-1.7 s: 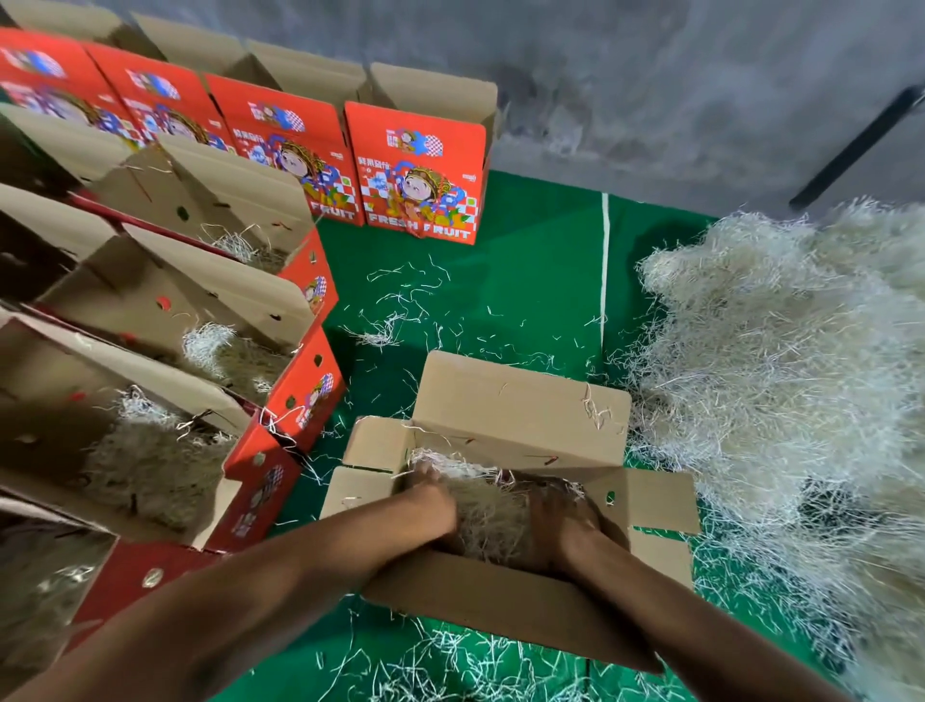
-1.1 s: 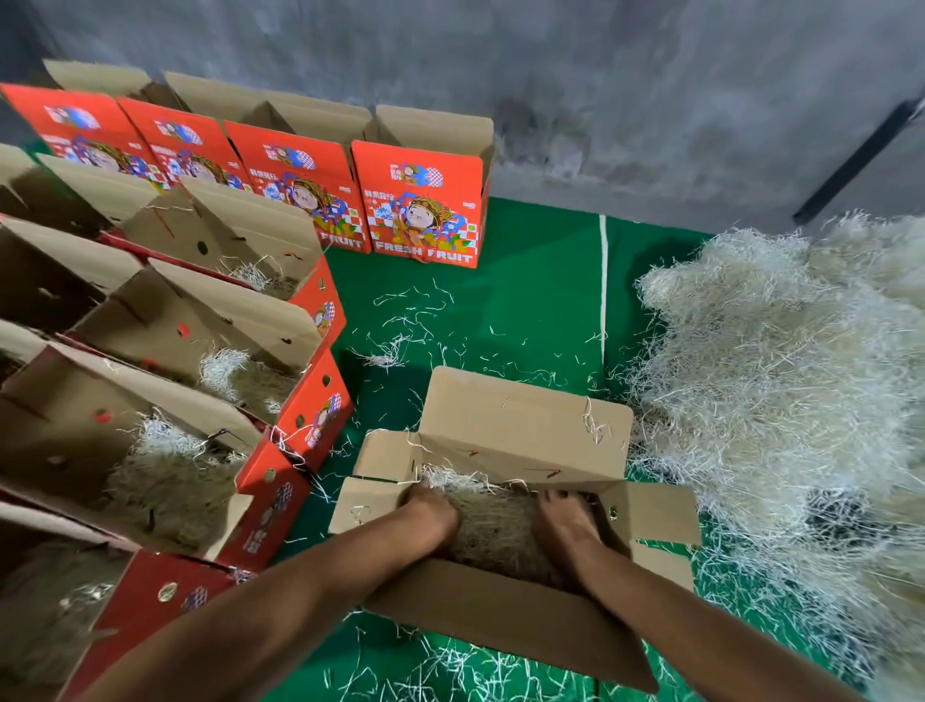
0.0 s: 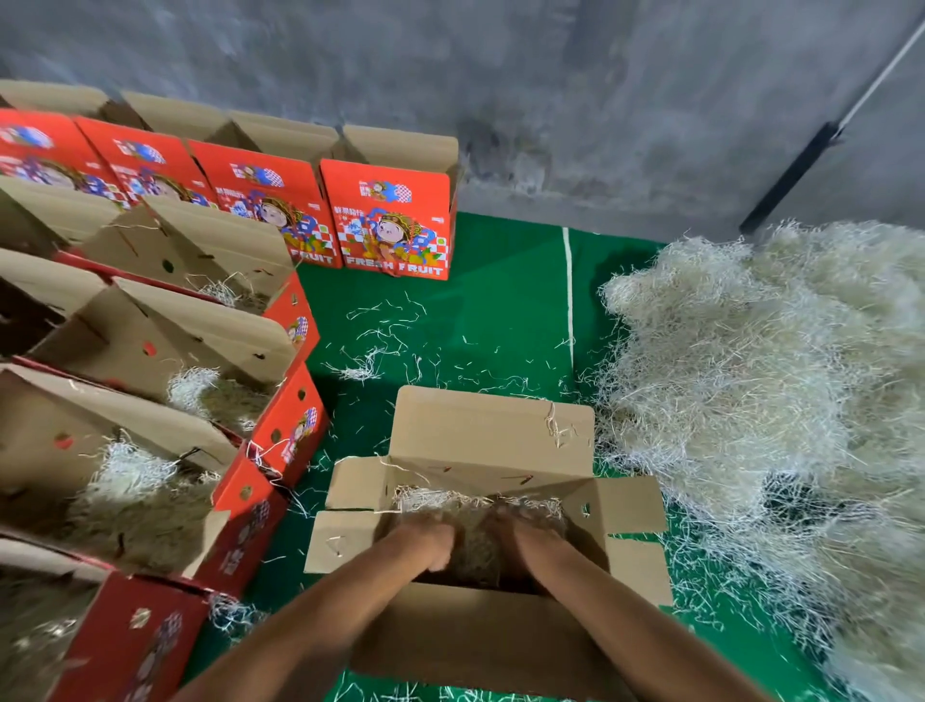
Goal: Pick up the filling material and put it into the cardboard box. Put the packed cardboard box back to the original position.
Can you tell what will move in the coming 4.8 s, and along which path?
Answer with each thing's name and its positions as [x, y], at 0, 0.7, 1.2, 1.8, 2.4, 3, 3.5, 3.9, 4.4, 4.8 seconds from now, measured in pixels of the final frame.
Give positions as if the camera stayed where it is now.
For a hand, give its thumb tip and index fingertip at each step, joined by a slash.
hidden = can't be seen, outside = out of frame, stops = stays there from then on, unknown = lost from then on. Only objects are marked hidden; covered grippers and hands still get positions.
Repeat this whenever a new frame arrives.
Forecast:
red cardboard fruit box: [484, 528] [484, 528] [484, 528] [484, 528] [484, 528] [479, 533] [465, 517] [468, 467] [466, 436] [442, 391]
clump of pale shredded paper filling: [474, 533] [469, 526] [486, 543] [483, 537] [486, 552] [457, 558] [451, 539] [451, 480] [462, 431] [444, 393]
left hand: [424, 552]/[433, 530] [470, 552]/[470, 547] [458, 551]/[465, 537] [442, 538]/[444, 520] [464, 503]/[455, 488] [405, 496]/[387, 443] [370, 440]/[335, 427] [390, 382]/[343, 385] [410, 338]/[373, 313] [353, 305]/[351, 310]
right hand: [507, 548]/[487, 515] [505, 532]/[502, 518] [522, 520]/[506, 510] [505, 557]/[502, 514] [507, 503]/[500, 499] [503, 483]/[557, 437] [532, 470]/[564, 456] [563, 438]/[579, 438] [546, 395]/[546, 395] [552, 384]/[542, 415]

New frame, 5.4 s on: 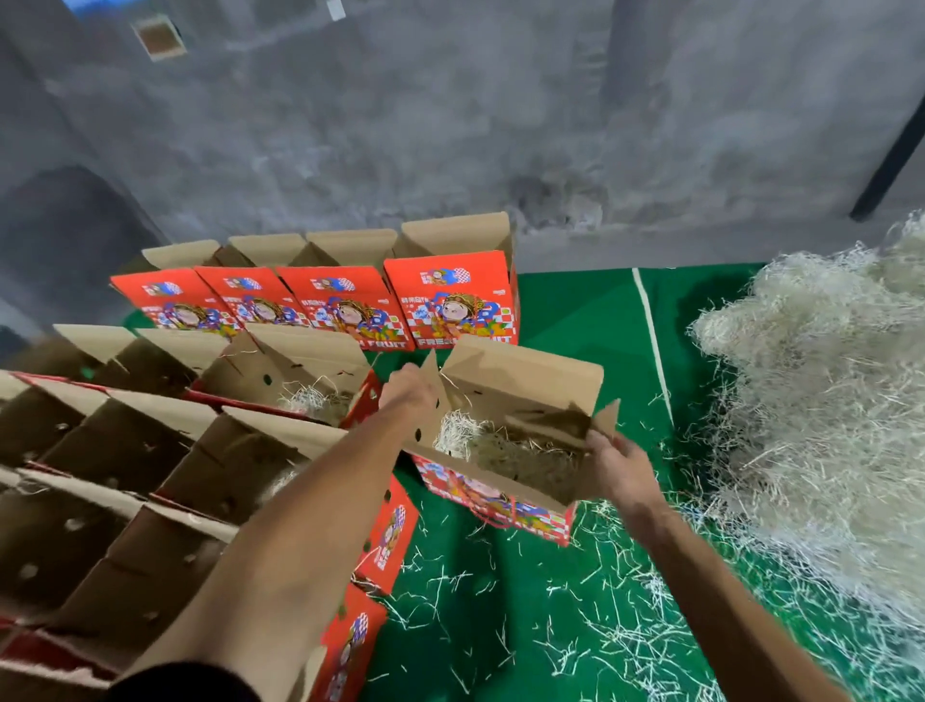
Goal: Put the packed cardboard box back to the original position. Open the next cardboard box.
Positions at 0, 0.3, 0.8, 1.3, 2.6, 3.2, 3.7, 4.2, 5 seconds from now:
red cardboard fruit box: [503, 446] [449, 429] [409, 415] [370, 393] stops
red cardboard fruit box: [455, 290] [455, 290] [455, 290] [455, 290] [579, 383] [596, 546] [593, 526] [581, 520] [572, 558]
clump of pale shredded paper filling: [499, 452] [437, 434] [392, 422] [364, 417] stops
left hand: [416, 388]/[413, 384] [381, 382]/[363, 380] [349, 376]/[340, 374] [407, 335]/[406, 341] [561, 373]/[556, 378] [590, 585]/[564, 615] [606, 609]/[587, 570] [621, 602]/[602, 583] [805, 583]/[814, 556]
right hand: [593, 435]/[582, 441] [511, 423]/[498, 431] [445, 402]/[446, 415] [429, 335]/[422, 342] [668, 394]/[663, 391] [754, 592]/[749, 611] [713, 570]/[731, 536] [701, 559]/[697, 537] [818, 568]/[812, 538]

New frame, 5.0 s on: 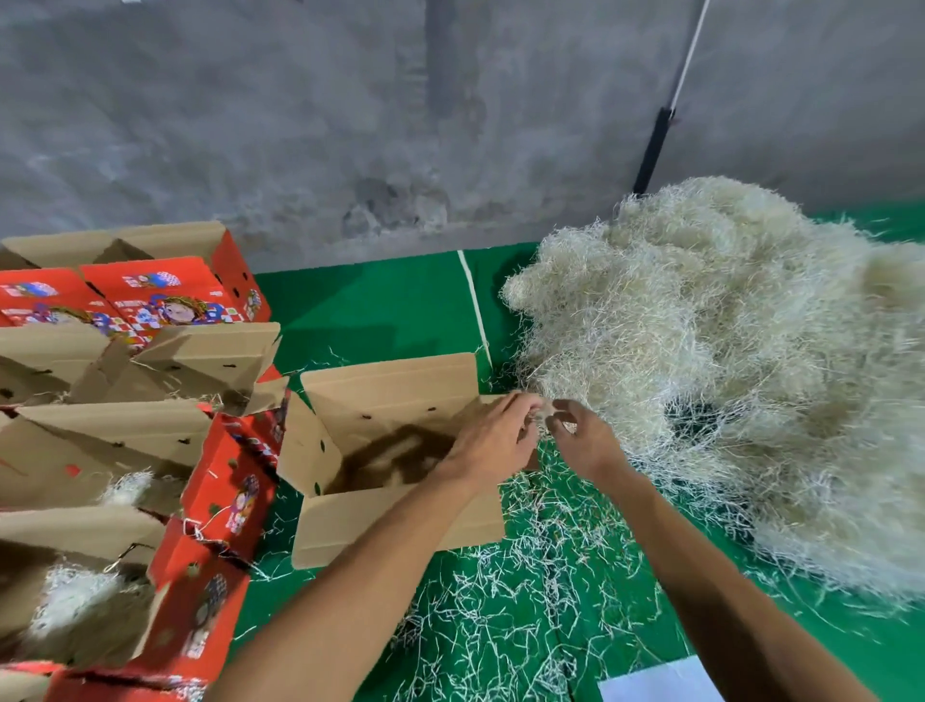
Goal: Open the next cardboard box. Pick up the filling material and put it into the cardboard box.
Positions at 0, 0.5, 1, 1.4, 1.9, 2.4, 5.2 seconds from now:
clump of pale shredded paper filling: hidden [621, 331] [601, 320] [534, 195] [476, 200] [487, 289] [470, 347]
left hand: [538, 425]/[542, 407] [613, 331]/[598, 294] [622, 285]/[586, 282] [532, 170]/[531, 198] [422, 157]/[468, 183] [449, 286]/[440, 283] [466, 331]/[495, 354]
right hand: [552, 419]/[553, 405] [635, 307]/[678, 290] [611, 317]/[609, 299] [521, 219]/[519, 199] [466, 290]/[536, 246] [528, 285]/[537, 267] [613, 336]/[610, 333]

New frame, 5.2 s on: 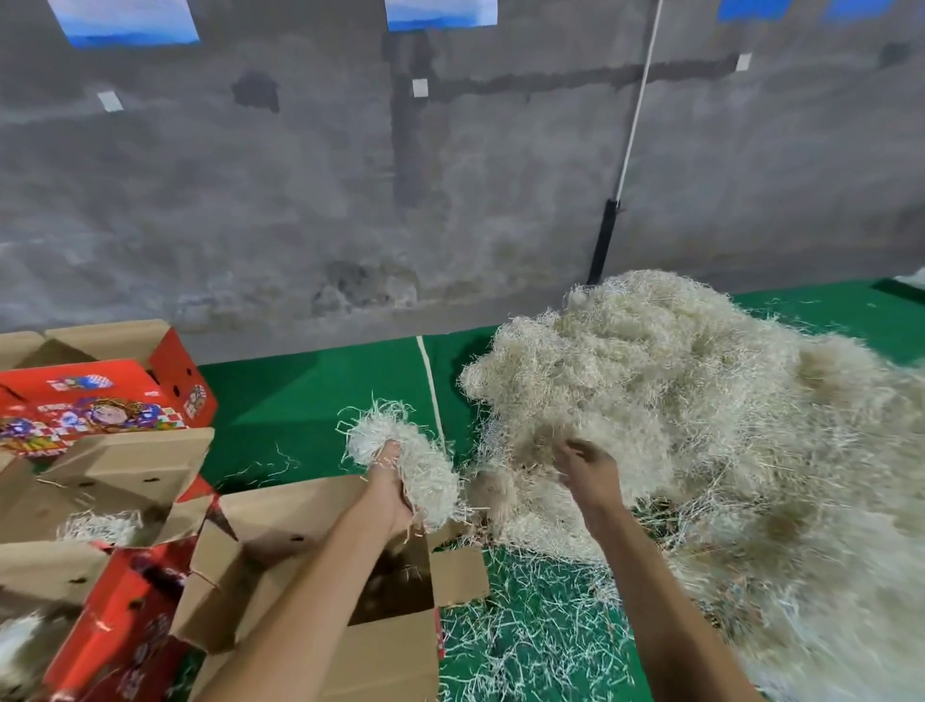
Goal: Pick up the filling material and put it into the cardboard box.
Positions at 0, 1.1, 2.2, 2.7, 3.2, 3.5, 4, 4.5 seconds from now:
clump of pale shredded paper filling: [405, 463] [276, 580] [262, 548] [276, 630] [297, 571] [281, 597] [296, 587] [311, 551]
left hand: [399, 446]/[432, 470] [216, 559]/[251, 575] [117, 550]/[129, 595] [256, 512]/[277, 548] [236, 491]/[255, 480] [233, 487]/[277, 495] [249, 485]/[284, 514] [174, 499]/[200, 516]
right hand: [552, 447]/[551, 443] [292, 547]/[297, 566] [375, 462]/[371, 480] [237, 516]/[271, 524] [314, 455]/[281, 496] [260, 495]/[288, 545] [298, 466]/[307, 518] [409, 445]/[405, 481]

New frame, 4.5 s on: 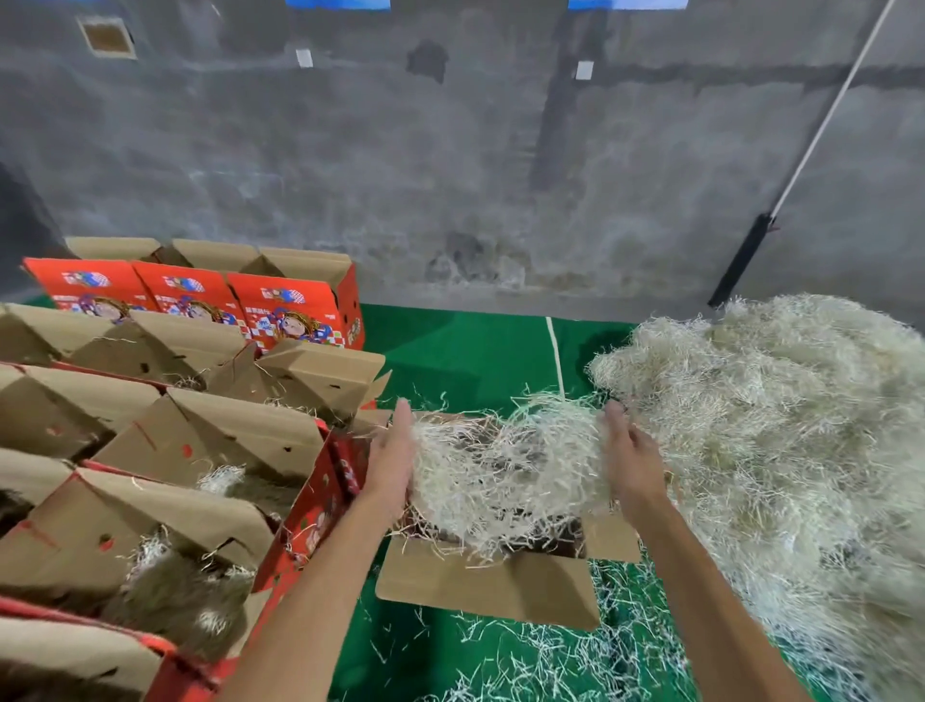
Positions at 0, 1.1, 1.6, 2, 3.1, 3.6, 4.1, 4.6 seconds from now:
clump of pale shredded paper filling: [506, 475] [483, 542] [489, 529] [487, 529] [492, 513] [490, 534] [497, 535] [490, 531]
left hand: [406, 400]/[412, 421] [445, 538]/[449, 539] [438, 526]/[441, 530] [452, 543]/[445, 547] [457, 508]/[456, 509] [462, 530]/[469, 526] [463, 531]/[468, 525] [461, 521]/[461, 521]
right hand: [610, 406]/[594, 438] [515, 566]/[515, 558] [540, 521]/[531, 513] [512, 553]/[512, 542] [534, 508]/[524, 504] [510, 558]/[514, 546] [535, 550]/[531, 539] [519, 539]/[517, 531]

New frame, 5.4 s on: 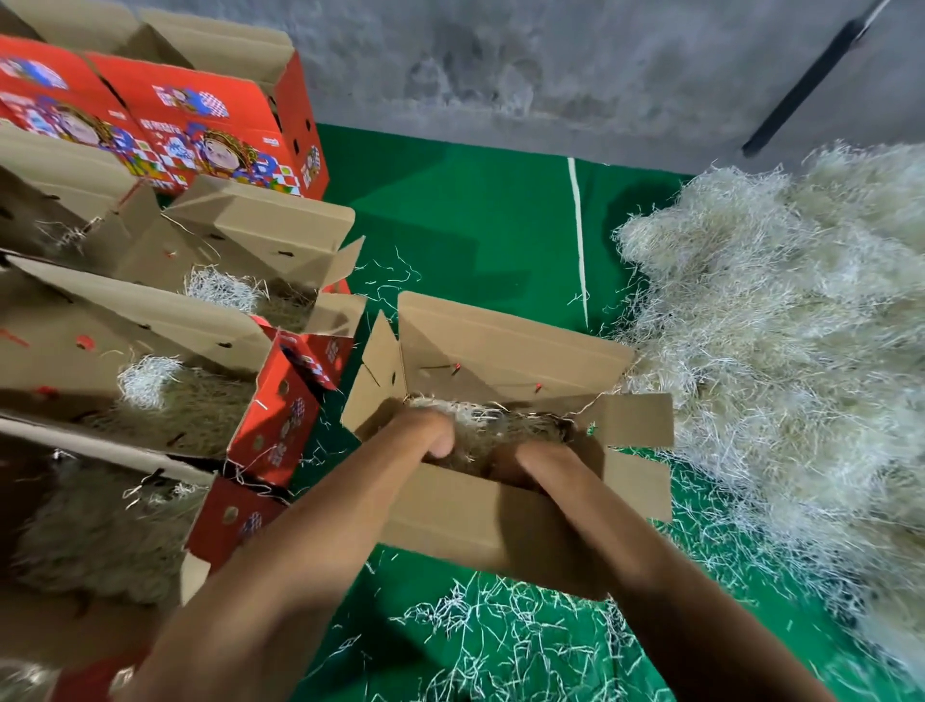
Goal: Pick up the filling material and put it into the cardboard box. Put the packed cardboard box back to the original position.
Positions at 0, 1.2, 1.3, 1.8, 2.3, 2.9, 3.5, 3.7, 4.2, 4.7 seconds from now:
red cardboard fruit box: [499, 441] [499, 441] [499, 441] [499, 441] [499, 441] [499, 441] [520, 462] [526, 469] [543, 447] [522, 354]
clump of pale shredded paper filling: [484, 437] [494, 437] [487, 446] [475, 438] [483, 436] [511, 446] [510, 456] [508, 457] [528, 437] [524, 362]
left hand: [434, 440]/[433, 431] [448, 436]/[458, 430] [434, 455]/[432, 450] [445, 436]/[439, 430] [448, 410]/[432, 397] [518, 411]/[499, 375] [600, 549]/[582, 484] [604, 597]/[572, 490] [555, 492]/[582, 470] [520, 386]/[519, 379]
right hand: [500, 469]/[501, 460] [515, 453]/[515, 448] [517, 474]/[522, 486] [491, 438]/[490, 435] [516, 438]/[520, 440] [562, 400]/[557, 402] [605, 455]/[655, 427] [624, 436]/[679, 389] [658, 425]/[673, 416] [619, 374]/[625, 357]

